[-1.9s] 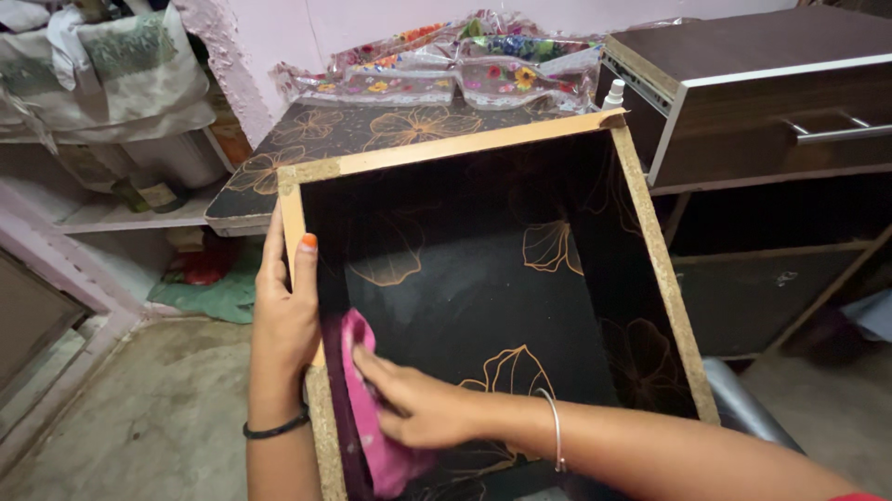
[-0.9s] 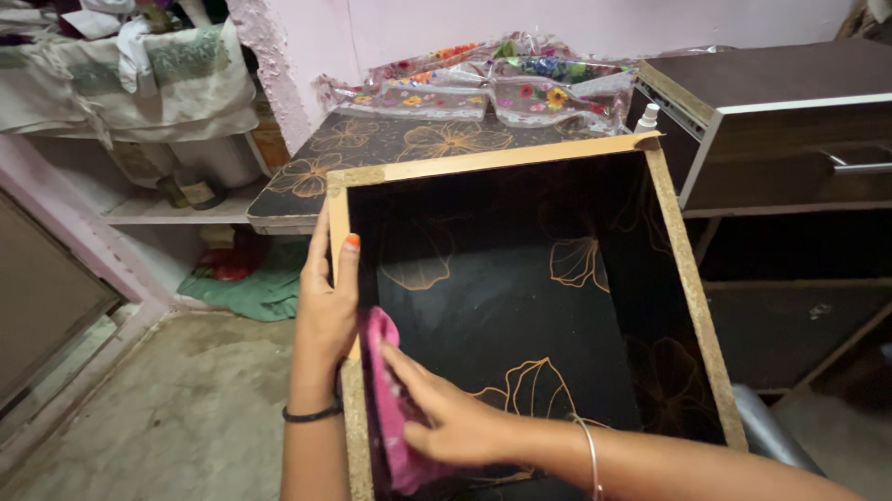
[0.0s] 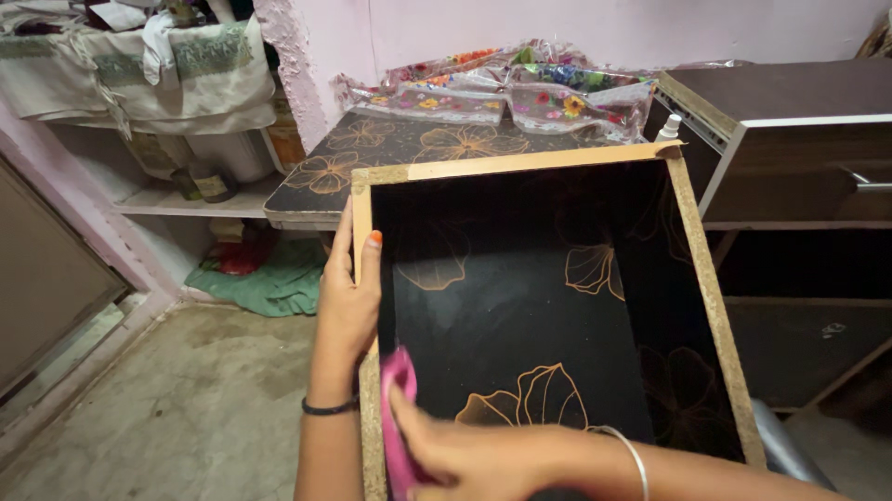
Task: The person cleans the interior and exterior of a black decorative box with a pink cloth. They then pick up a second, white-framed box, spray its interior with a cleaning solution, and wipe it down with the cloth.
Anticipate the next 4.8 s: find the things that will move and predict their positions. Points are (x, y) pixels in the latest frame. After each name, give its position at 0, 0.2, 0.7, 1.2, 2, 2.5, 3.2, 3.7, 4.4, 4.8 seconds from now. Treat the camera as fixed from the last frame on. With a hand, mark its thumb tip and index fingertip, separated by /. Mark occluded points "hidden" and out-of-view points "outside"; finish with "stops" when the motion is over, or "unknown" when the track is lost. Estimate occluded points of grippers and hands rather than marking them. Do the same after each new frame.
pink cloth: (399, 420) (409, 385) (411, 404) (408, 386) (405, 392) (414, 434) (435, 321) (423, 326) (484, 307) (436, 342)
right hand: (418, 500)/(393, 376) (424, 420)/(397, 312) (418, 421)/(395, 318) (424, 395)/(392, 311) (413, 415)/(392, 328) (425, 460)/(403, 366) (420, 290)/(401, 251) (435, 371)/(406, 326) (480, 290)/(461, 250) (458, 387)/(420, 347)

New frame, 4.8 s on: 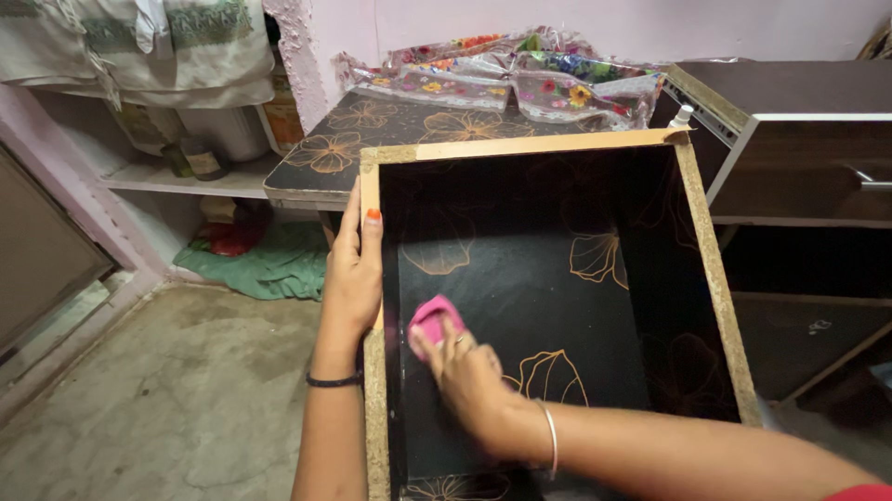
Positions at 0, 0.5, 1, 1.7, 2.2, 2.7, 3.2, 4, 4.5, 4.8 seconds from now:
pink cloth: (436, 326) (523, 297) (435, 312) (424, 416) (415, 406) (406, 325) (414, 381) (414, 430) (423, 441) (488, 378)
right hand: (458, 370)/(421, 330) (514, 277)/(505, 233) (416, 288)/(404, 237) (426, 370)/(403, 333) (409, 368)/(398, 298) (403, 289)/(387, 206) (410, 337)/(390, 250) (396, 408)/(393, 302) (413, 425)/(401, 330) (517, 388)/(438, 362)

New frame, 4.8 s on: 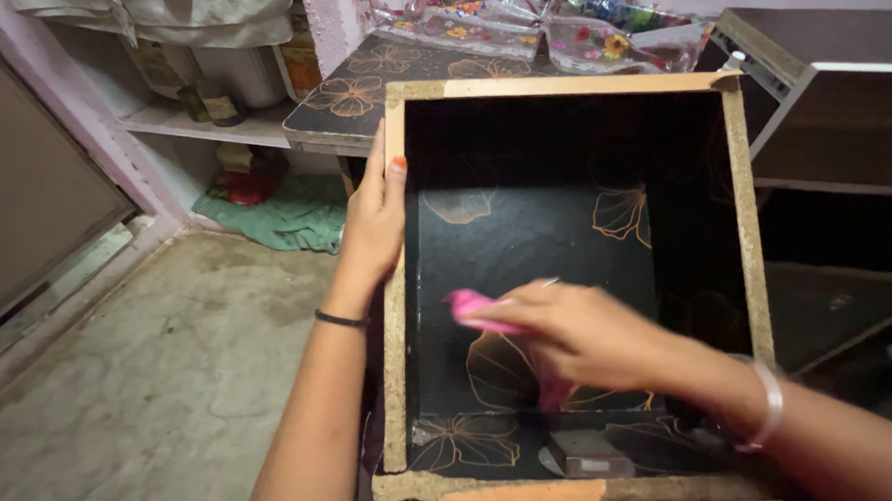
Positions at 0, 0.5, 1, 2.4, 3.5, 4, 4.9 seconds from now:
black floral wooden drawer: (564, 278) (549, 276) (562, 273) (529, 190) (513, 120) (527, 89) (528, 55)
pink cloth: (509, 327) (648, 342) (661, 319) (662, 177) (687, 24) outside outside
left hand: (398, 164)/(380, 127) (417, 344)/(414, 350) (433, 322)/(472, 281) (368, 192)/(367, 108) (372, 65)/(364, 47) (382, 23)/(394, 61) outside/(425, 23)
right hand: (538, 339)/(459, 308) (700, 384)/(652, 365) (692, 339)/(667, 299) (690, 154)/(671, 145) (717, 21)/(698, 11) outside outside

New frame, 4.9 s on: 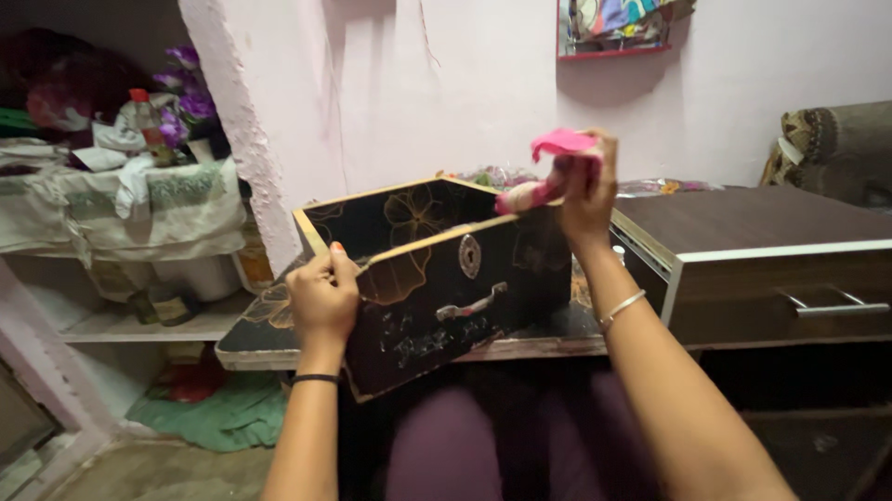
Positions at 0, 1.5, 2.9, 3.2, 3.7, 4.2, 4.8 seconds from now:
black floral wooden drawer: (439, 278) (459, 277) (449, 276) (450, 277) (450, 274) (446, 273) (451, 266)
pink cloth: (555, 164) (617, 301) (598, 287) (580, 292) (589, 308) (581, 223) (510, 253)
small clear spray bottle: (617, 259) (617, 259) (615, 284) (605, 282) (614, 272) (616, 284) (616, 284)
left hand: (340, 245)/(349, 266) (337, 254)/(347, 261) (325, 254)/(339, 264) stops
right hand: (576, 149)/(570, 142) (591, 289)/(647, 234) (574, 277)/(627, 252) (569, 291)/(625, 246) (596, 301)/(646, 241) (590, 226)/(601, 219) (489, 246)/(495, 212)

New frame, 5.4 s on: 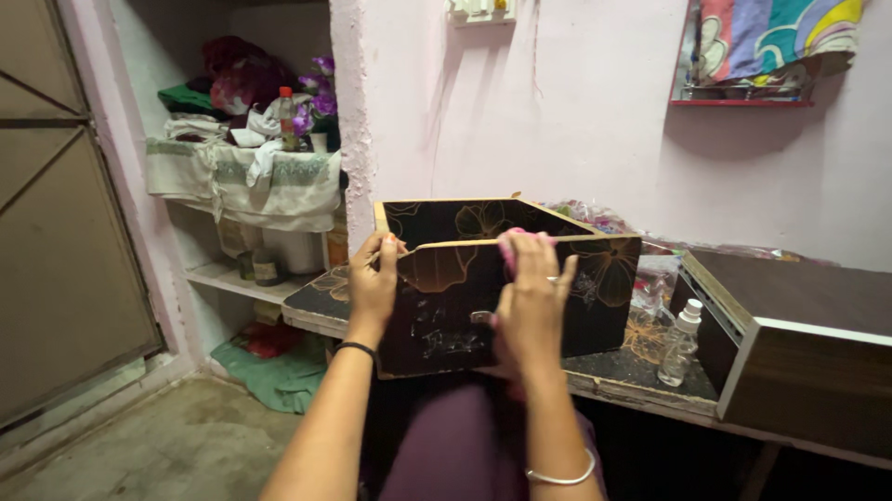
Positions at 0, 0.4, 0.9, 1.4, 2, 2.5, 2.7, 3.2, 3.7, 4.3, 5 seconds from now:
pink cloth: (513, 271) (452, 254) (442, 253) (491, 278) (488, 274) (484, 260) (485, 279) (495, 266) (497, 267) (489, 269) (448, 295)
left hand: (391, 238)/(401, 246) (390, 237)/(400, 247) (384, 239)/(398, 249) (367, 240)/(394, 254) stops
right hand: (515, 283)/(511, 230) (458, 292)/(434, 242) (445, 314)/(425, 248) (473, 307)/(496, 248) (460, 317)/(483, 254) (467, 317)/(472, 252) (454, 329)/(473, 267) (474, 316)/(483, 258) (473, 319)/(489, 259) (466, 319)/(477, 262) (427, 345)/(433, 279)

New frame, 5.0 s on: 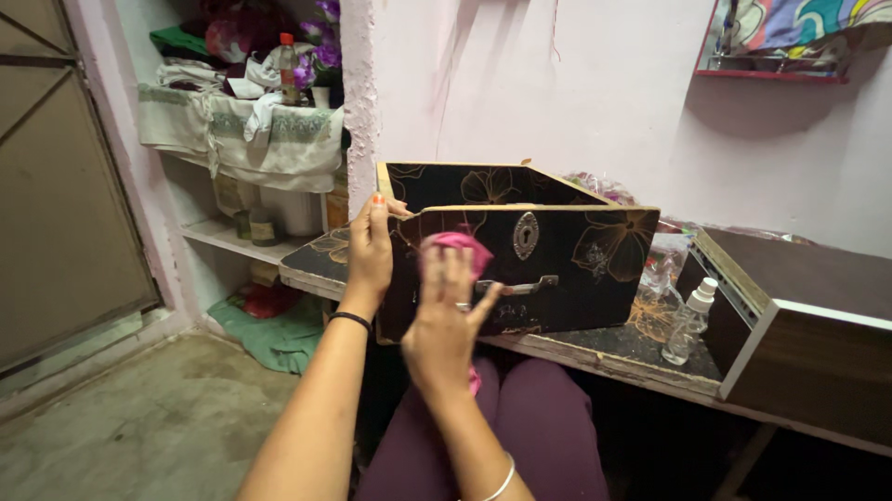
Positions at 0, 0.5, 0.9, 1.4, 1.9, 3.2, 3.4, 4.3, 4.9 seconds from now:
pink cloth: (456, 262) (471, 263) (496, 246) (499, 250) (483, 257) (441, 309) (439, 275) (462, 307) (435, 374)
right hand: (431, 311)/(440, 243) (440, 309)/(454, 243) (468, 305)/(490, 235) (465, 306)/(492, 236) (452, 307)/(470, 240) (395, 340)/(424, 275) (414, 319)/(425, 252) (419, 328)/(445, 261) (351, 355)/(375, 305)

